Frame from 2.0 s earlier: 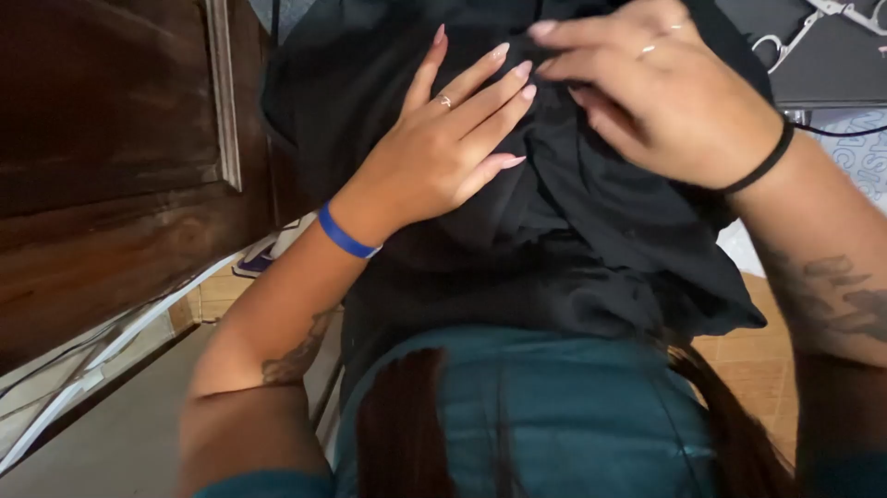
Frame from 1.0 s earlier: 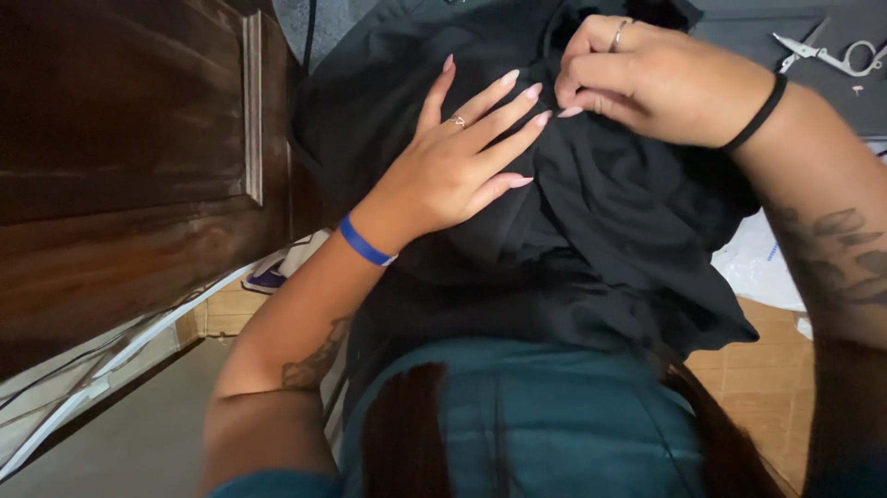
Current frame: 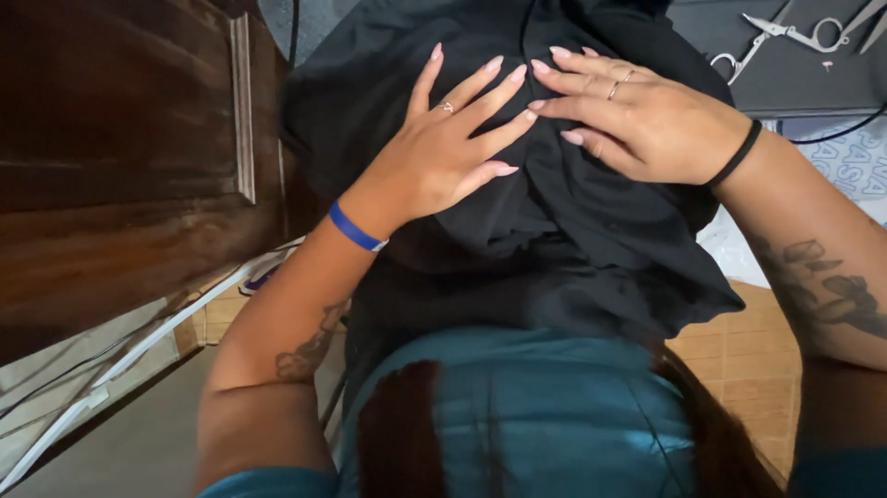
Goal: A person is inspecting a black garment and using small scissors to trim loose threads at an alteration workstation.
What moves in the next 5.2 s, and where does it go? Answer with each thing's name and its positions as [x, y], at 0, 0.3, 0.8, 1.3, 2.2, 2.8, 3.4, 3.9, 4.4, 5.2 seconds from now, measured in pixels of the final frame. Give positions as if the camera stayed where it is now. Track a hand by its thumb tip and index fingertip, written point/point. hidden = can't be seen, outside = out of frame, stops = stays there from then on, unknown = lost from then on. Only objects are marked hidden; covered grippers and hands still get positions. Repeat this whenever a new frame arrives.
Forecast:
left hand: [508, 165]/[532, 116] [512, 165]/[531, 120] [517, 162]/[527, 115] [473, 131]/[468, 71] [522, 21]/[477, 25] outside/[355, 11] outside outside/[248, 40] [355, 47]/[351, 94] [474, 91]/[454, 108]
right hand: [575, 139]/[537, 106] [570, 139]/[537, 103] [563, 148]/[540, 87] [567, 160]/[532, 110] [570, 169]/[537, 120] [565, 166]/[536, 118] [566, 166]/[539, 120] [566, 165]/[538, 119] [570, 166]/[540, 120] [587, 66]/[559, 56]

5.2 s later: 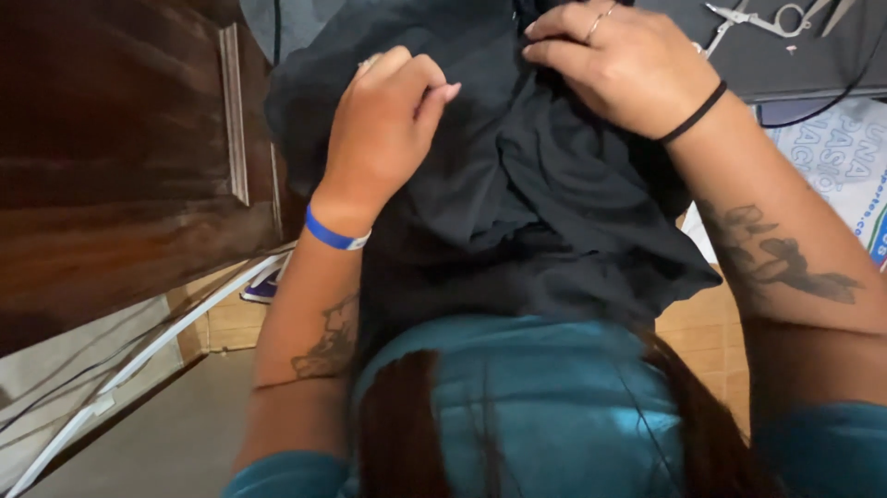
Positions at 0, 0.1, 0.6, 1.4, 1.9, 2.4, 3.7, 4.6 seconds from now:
small silver scissors: [739, 18] [739, 18] [739, 18] [739, 18] [747, 36] [747, 50] [534, 101] [537, 91]
left hand: [448, 85]/[429, 102] [464, 85]/[450, 104] [477, 74]/[470, 82] [474, 78]/[469, 81] [474, 80]/[471, 85] [474, 81]/[473, 86] [464, 81]/[460, 90] [464, 80]/[460, 90]
right hand: [556, 58]/[530, 49] [564, 65]/[528, 49] [872, 18]/outside [716, 44]/[795, 26] [744, 40]/[774, 53] [752, 67]/[775, 60] [549, 64]/[555, 149] [546, 68]/[558, 145]

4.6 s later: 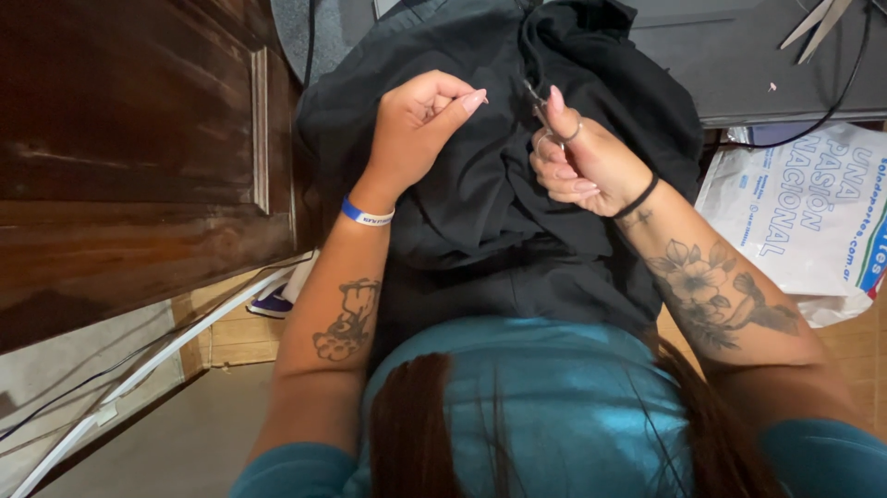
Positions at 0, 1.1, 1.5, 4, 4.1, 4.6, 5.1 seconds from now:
small silver scissors: [543, 111] [711, 51] stops
left hand: [479, 98]/[474, 108] [356, 66]/[363, 72] [360, 67]/[367, 64] [213, 21]/[215, 67] [269, 42]/[273, 75] [496, 148]/[496, 112] [499, 137]/[497, 74]
right hand: [553, 89]/[564, 158] outside outside outside unknown

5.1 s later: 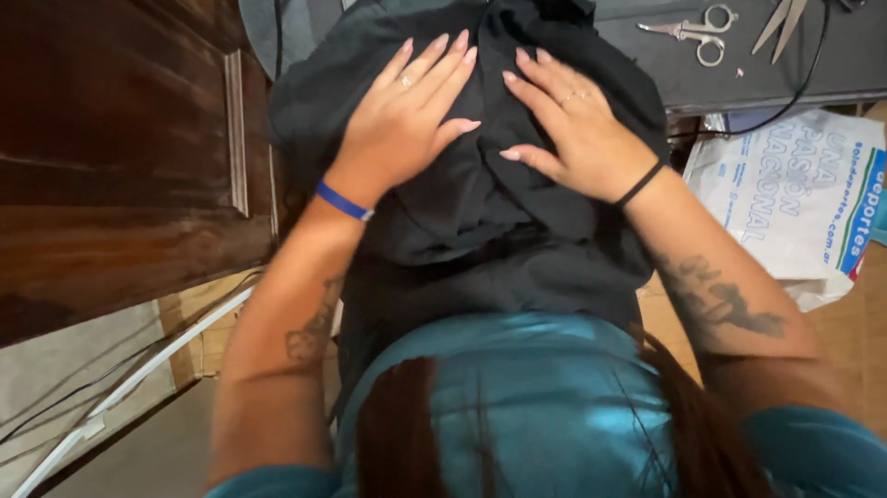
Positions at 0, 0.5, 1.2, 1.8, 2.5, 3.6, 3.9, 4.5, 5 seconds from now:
black garment: [482, 155] [477, 155] [477, 158] [482, 168] [480, 174] [493, 175] [492, 174] [493, 180] [488, 183]
left hand: [478, 121]/[473, 56] [453, 122]/[448, 86] [459, 119]/[447, 64] [457, 118]/[445, 61] [452, 121]/[446, 65] [463, 127]/[472, 82] [466, 117]/[471, 65] [463, 128]/[471, 104] [445, 134]/[481, 113]
right hand: [508, 156]/[509, 80] [521, 150]/[521, 92] [481, 325]/[490, 302] [576, 277]/[579, 271] [463, 284]/[468, 250] [503, 101]/[496, 90] [516, 101]/[480, 93] [512, 89]/[501, 97] [496, 102]/[493, 92]

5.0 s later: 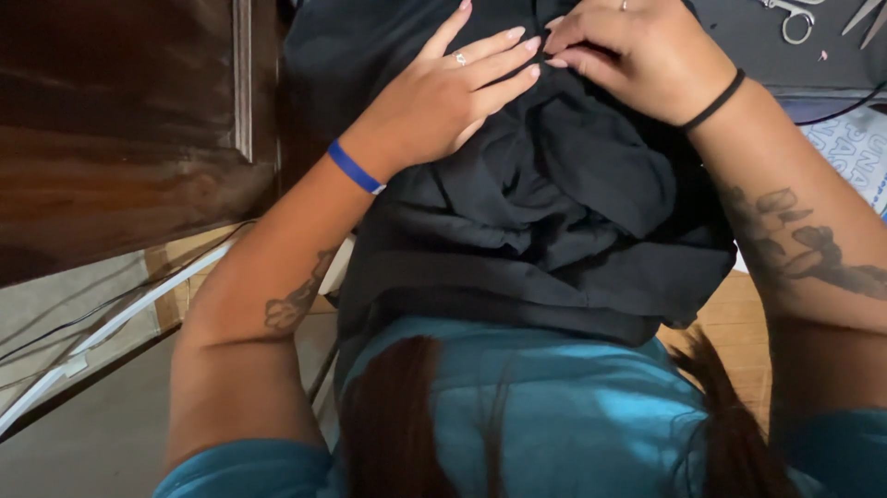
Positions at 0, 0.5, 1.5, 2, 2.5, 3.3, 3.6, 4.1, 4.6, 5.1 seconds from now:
black garment: [527, 152] [528, 151] [530, 149] [528, 146] [528, 155] [510, 152] [508, 155] stops
left hand: [489, 92]/[535, 71] [489, 110]/[522, 69] unknown
right hand: [555, 59]/[553, 47] [590, 94]/[548, 72] [598, 89]/[548, 59] [593, 74]/[568, 39] unknown

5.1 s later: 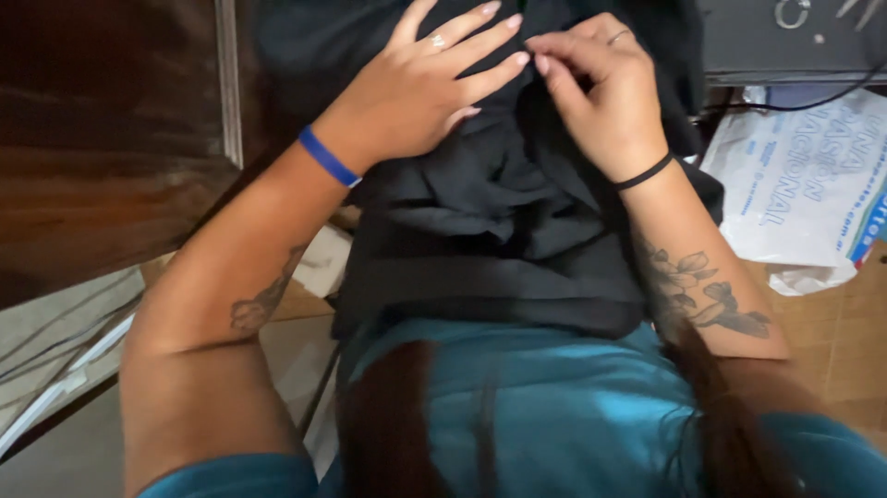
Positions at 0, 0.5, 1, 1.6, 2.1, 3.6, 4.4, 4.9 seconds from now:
black garment: [506, 159] [511, 156] [512, 154] [514, 155] [515, 146] [521, 154] [516, 141] [495, 143]
left hand: [471, 108]/[522, 59] [473, 93]/[523, 66] [469, 84]/[483, 50] [492, 79]/[513, 61] [480, 90]/[517, 67] [504, 147]/[527, 82] [531, 156]/[513, 79] [483, 89]/[506, 44]
right hand: [549, 57]/[533, 42] [564, 84]/[531, 55] [559, 104]/[521, 62] [561, 111]/[524, 69] [548, 72]/[526, 50] unknown

